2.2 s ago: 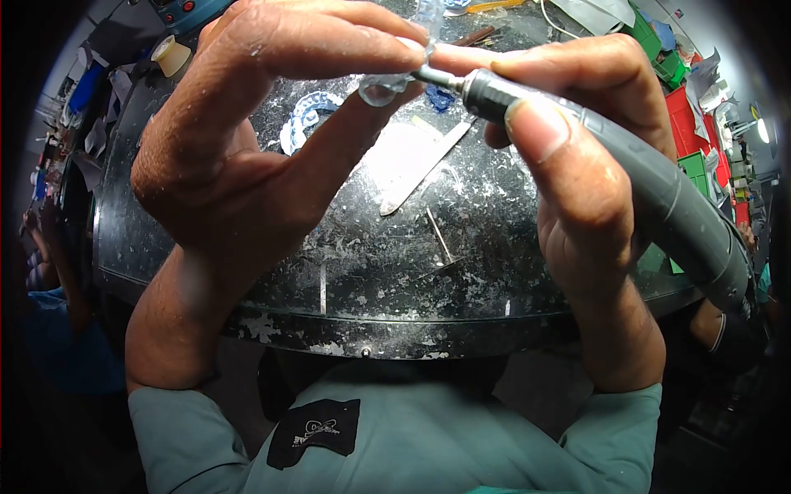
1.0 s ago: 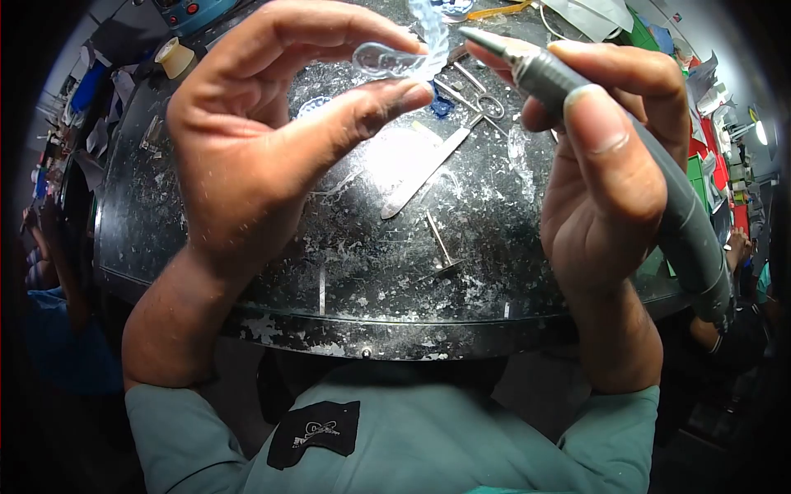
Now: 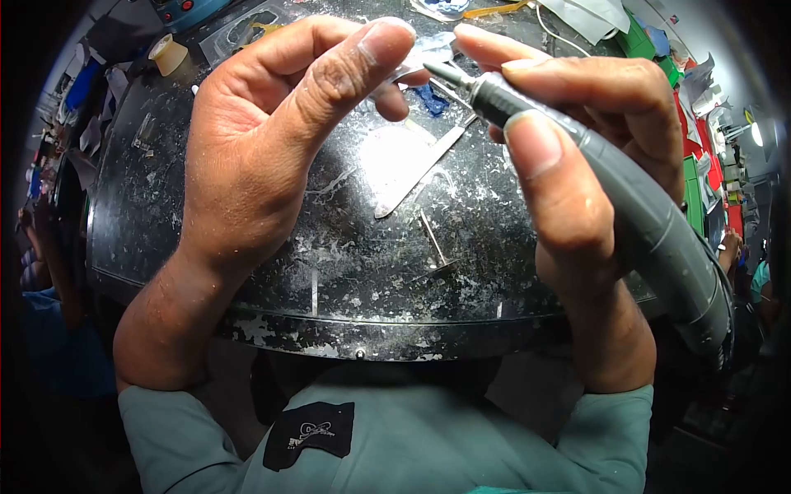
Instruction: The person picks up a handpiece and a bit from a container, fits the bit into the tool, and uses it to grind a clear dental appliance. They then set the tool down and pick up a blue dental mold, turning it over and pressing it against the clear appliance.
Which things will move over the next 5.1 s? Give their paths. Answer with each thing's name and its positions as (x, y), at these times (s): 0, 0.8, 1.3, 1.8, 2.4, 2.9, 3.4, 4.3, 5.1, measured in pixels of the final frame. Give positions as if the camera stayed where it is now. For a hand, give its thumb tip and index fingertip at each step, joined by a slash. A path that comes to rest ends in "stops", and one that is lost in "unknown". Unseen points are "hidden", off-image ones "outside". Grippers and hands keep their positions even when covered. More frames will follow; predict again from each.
grey rotary handpiece: (618, 191) (615, 171) (615, 169) (634, 169) (652, 176) (654, 186) (643, 193) (624, 158) (617, 163)
clear dental appliance: (423, 54) (421, 71) (423, 67) (420, 64) (428, 58) (429, 77) (423, 71) (439, 63) (420, 66)
left hand: (365, 39)/(391, 64) (387, 61)/(394, 82) (386, 55)/(399, 77) (376, 50)/(400, 62) (384, 56)/(407, 57) (399, 110)/(406, 33) (389, 103)/(399, 52) (397, 110)/(377, 38) (414, 123)/(427, 28)
right hand: (533, 112)/(534, 48) (520, 100)/(503, 57) (523, 100)/(502, 53) (545, 97)/(519, 52) (578, 113)/(543, 58) (588, 132)/(546, 31) (563, 132)/(545, 80) (503, 73)/(508, 25) (489, 100)/(528, 0)

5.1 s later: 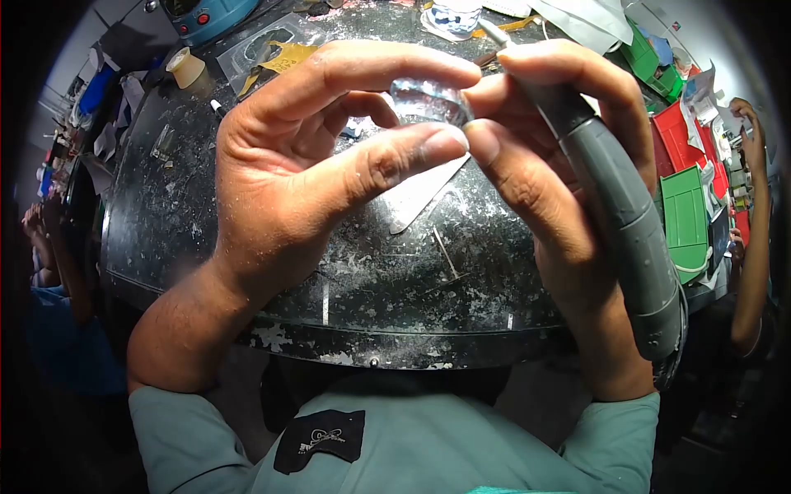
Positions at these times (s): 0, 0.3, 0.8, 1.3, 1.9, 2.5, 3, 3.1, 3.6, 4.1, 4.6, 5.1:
grey rotary handpiece: (606, 185) (647, 185) (621, 208) (616, 204) (619, 197) (621, 203) (614, 202) (615, 201) (614, 207) (641, 203) (643, 210) (622, 202)
clear dental appliance: (433, 101) (411, 93) (414, 98) (419, 108) (420, 105) (416, 104) (418, 104) (419, 105) (417, 103) (413, 95) (330, 120) (377, 117)
left hand: (428, 152)/(438, 62) (411, 134)/(422, 56) (393, 130)/(404, 60) (404, 138)/(424, 74) (416, 145)/(439, 72) (390, 136)/(421, 67) (393, 139)/(420, 74) (395, 138)/(418, 73) (400, 136)/(413, 68) (410, 128)/(415, 63) (342, 65)/(402, 117) (394, 90)/(399, 139)
right hand: (493, 132)/(528, 37) (625, 141)/(547, 26) (535, 180)/(540, 99) (544, 182)/(539, 98) (553, 173)/(533, 91) (548, 194)/(533, 99) (537, 175)/(521, 96) (539, 173)/(523, 96) (529, 171)/(521, 91) (566, 201)/(538, 98) (575, 167)/(554, 77) (563, 191)/(532, 122)

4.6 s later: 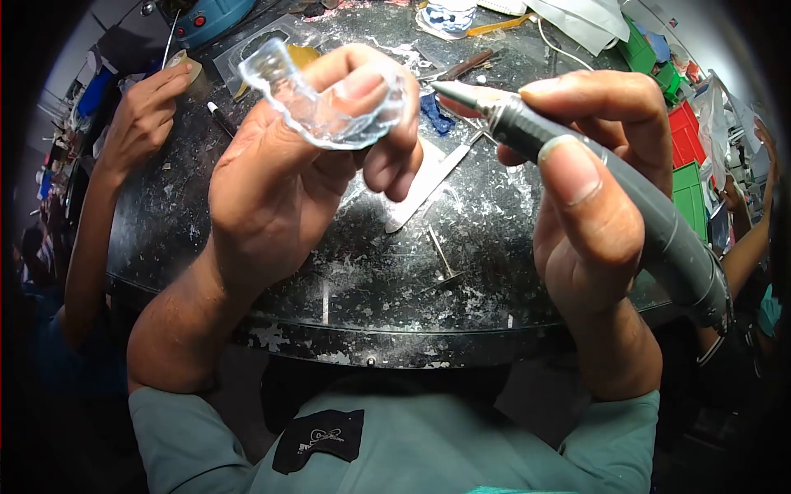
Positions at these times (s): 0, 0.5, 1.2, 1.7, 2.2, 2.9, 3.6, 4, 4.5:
grey rotary handpiece: (640, 201) (619, 195) (613, 198) (599, 198) (594, 178) (619, 192) (661, 277) (680, 314) (597, 224)
clear dental appliance: (328, 117) (372, 113) (367, 120) (364, 113) (355, 108) (359, 105) (373, 200) (414, 222) (343, 174)
left hand: (338, 62)/(399, 114) (391, 87)/(396, 136) (373, 93)/(390, 133) (374, 92)/(380, 131) (374, 86)/(376, 138) (385, 82)/(397, 136) (479, 160)/(424, 173) (550, 201)/(481, 195) (405, 117)/(380, 143)
right hand: (571, 159)/(548, 73) (560, 185)/(528, 117) (521, 174)/(497, 122) (512, 192)/(489, 122) (531, 174)/(500, 106) (558, 188)/(530, 116) (621, 307)/(596, 185) (630, 320)/(617, 211) (565, 241)/(516, 120)

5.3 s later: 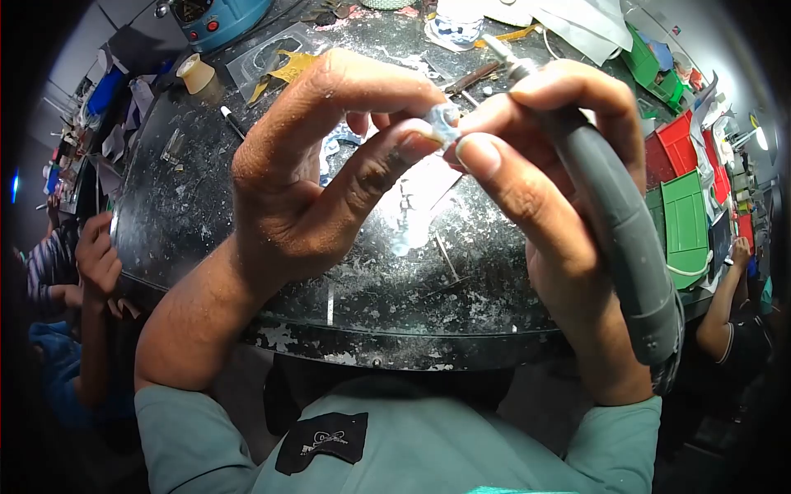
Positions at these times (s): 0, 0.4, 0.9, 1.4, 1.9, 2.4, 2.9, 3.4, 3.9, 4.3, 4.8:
grey rotary handpiece: (606, 198) (597, 226) (607, 231) (585, 230) (560, 235) (580, 197) (601, 196) (619, 179) (617, 173) (618, 180) (666, 185)
clear dental appliance: (442, 126) (437, 149) (385, 203) (334, 262) (343, 208) (446, 88) (426, 86) (447, 104) (443, 104) (470, 131) (478, 134)
left hand: (412, 151)/(412, 98) (415, 173)/(435, 97) (386, 150)/(393, 115) (334, 47)/(340, 74) (322, 200)/(338, 172) (412, 84)/(425, 74) (432, 97)/(421, 56) (448, 111)/(437, 65) (452, 121)/(425, 66) (441, 139)/(452, 76) (451, 119)/(455, 103)
right hand: (475, 158)/(516, 80) (469, 170)/(559, 99) (611, 259)/(529, 101) (461, 133)/(469, 99) (438, 157)/(442, 113) (467, 138)/(493, 75) (483, 128)/(507, 69) (522, 102)/(517, 57) (507, 115)/(508, 57) (502, 119)/(518, 55) (584, 102)/(523, 38)

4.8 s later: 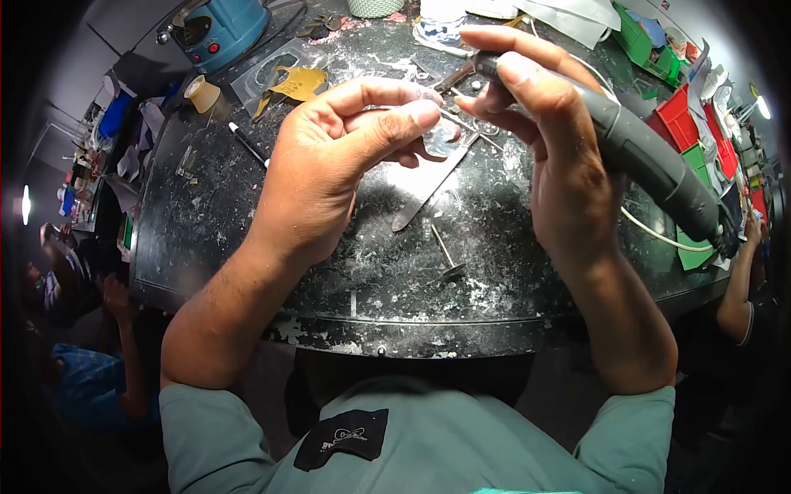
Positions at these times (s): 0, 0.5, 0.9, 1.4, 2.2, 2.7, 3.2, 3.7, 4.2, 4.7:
grey rotary handpiece: (624, 138) (609, 137) (611, 139) (607, 140) (600, 146) (574, 165) (570, 171) (587, 157) (587, 154) (590, 161)
clear dental appliance: (435, 121) (428, 104) (430, 105) (428, 105) (426, 108) (413, 101) (409, 105) (416, 102) stops
left hand: (420, 113)/(429, 99) (419, 115)/(423, 97) (419, 116)/(422, 101) (417, 122)/(424, 99) (419, 124)/(425, 103) (409, 113)/(400, 94) (404, 113)/(395, 95) (403, 115)/(400, 83) (405, 117)/(405, 82) (406, 122)/(405, 85)
right hand: (513, 71)/(460, 28) (494, 80)/(486, 85) (510, 102)/(492, 91) (483, 97)/(481, 88) (484, 112)/(488, 87) (456, 104)/(472, 70) (449, 119)/(465, 75) (474, 122)/(484, 80) (446, 109)/(468, 85) (457, 112)/(474, 85)

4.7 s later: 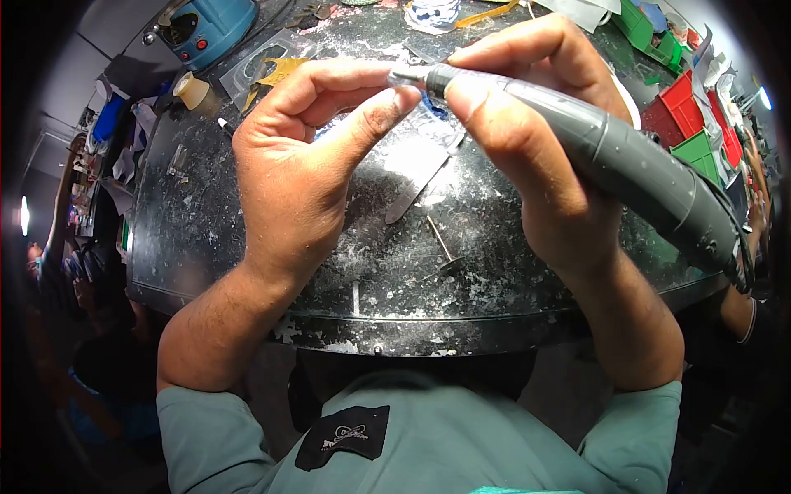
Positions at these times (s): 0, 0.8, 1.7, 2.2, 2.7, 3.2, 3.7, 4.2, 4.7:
grey rotary handpiece: (602, 144) (623, 142) (618, 134) (591, 101) (593, 102) (610, 100) (595, 105) (574, 134) (522, 168)
clear dental appliance: (405, 82) (408, 86) (411, 84) (405, 79) (422, 75) (423, 73) (401, 74) (401, 74) hidden
blue dental mold: hidden (321, 138) (321, 138) (321, 138) (321, 138) (321, 138) (321, 138) (367, 121) (400, 133)
left hand: (394, 106)/(392, 66) (408, 119)/(391, 80) (386, 88)/(379, 53) (381, 96)/(370, 37) (381, 85)/(381, 52) (380, 81)/(402, 56) (320, 90)/(308, 96) (365, 84)/(380, 83) (370, 87)/(413, 113)
right hand: (448, 89)/(467, 61) (453, 93)/(474, 57) (445, 19)/(480, 6) (451, 63)/(452, 24) (480, 63)/(471, 11) (472, 58)/outside (478, 48)/(486, 6) (450, 66)/(449, 21) (424, 117)/(409, 77)

